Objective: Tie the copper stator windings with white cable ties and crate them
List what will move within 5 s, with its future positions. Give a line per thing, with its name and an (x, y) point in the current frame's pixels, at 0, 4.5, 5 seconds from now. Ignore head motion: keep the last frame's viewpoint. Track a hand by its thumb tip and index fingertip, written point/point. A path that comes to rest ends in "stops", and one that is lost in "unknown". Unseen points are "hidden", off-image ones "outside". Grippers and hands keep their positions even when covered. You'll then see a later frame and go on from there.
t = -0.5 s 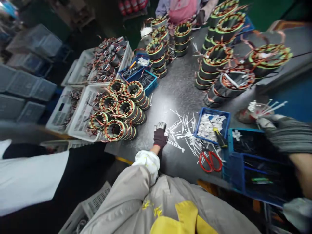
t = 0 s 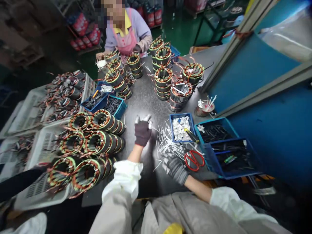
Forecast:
stack of copper-wound stators with long leads: (163, 83) (150, 149) (158, 152)
yellow and black handled tool: (191, 135) (196, 148) (185, 171)
left hand: (150, 123)/(150, 117) (160, 156)/(152, 152) (155, 151)/(151, 153)
right hand: (164, 162)/(159, 158) (199, 154)/(196, 147) (194, 181)/(184, 165)

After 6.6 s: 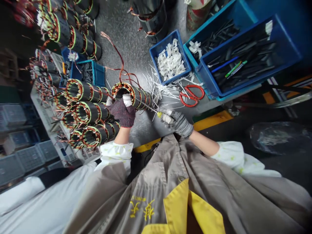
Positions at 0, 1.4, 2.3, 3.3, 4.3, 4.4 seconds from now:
stack of copper-wound stators with long leads: (131, 96) (131, 95) (133, 93) (129, 92) (125, 91) (119, 88)
yellow and black handled tool: (161, 116) (164, 108) (157, 114) (170, 110) (154, 108) (160, 112)
left hand: (127, 97)/(129, 101) (126, 96)/(125, 92) (124, 89)/(125, 91) (139, 92)/(130, 95) (133, 99)/(125, 97) (128, 96)/(121, 93)
right hand: (163, 114)/(157, 109) (170, 111)/(163, 102) (157, 113)/(153, 114) (170, 113)/(168, 106) (152, 109)/(150, 105) (160, 114)/(158, 109)

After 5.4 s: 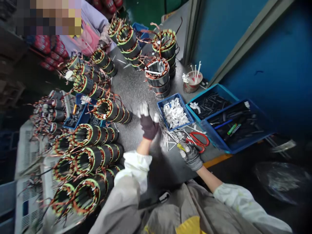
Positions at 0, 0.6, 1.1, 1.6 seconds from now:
stator stack with white strip on top: (158, 77) (156, 82) (137, 84) hidden
stack of green-rimmed copper-wound stators: (166, 50) (166, 50) (166, 50) (165, 58)
left hand: (157, 113)/(147, 101) (164, 78)/(155, 81) (148, 72)/(136, 64) (176, 54)/(163, 53)

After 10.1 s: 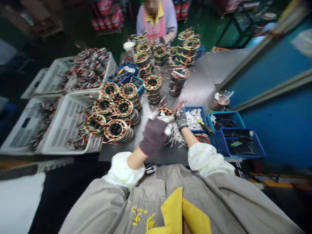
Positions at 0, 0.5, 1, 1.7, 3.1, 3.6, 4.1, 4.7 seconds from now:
left hand: (168, 123)/(171, 116) (158, 133)/(166, 133) (167, 131)/(166, 120) (161, 126)/(162, 122) (170, 121)/(170, 118) stops

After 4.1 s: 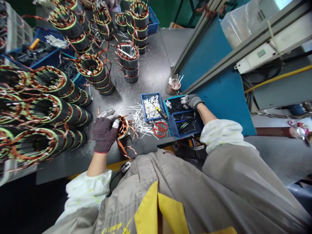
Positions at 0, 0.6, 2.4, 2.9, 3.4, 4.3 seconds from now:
black insulating sleeve: hidden (139, 106) (128, 116) stops
right hand: (175, 102)/(180, 103) (139, 105)/(145, 107) unknown

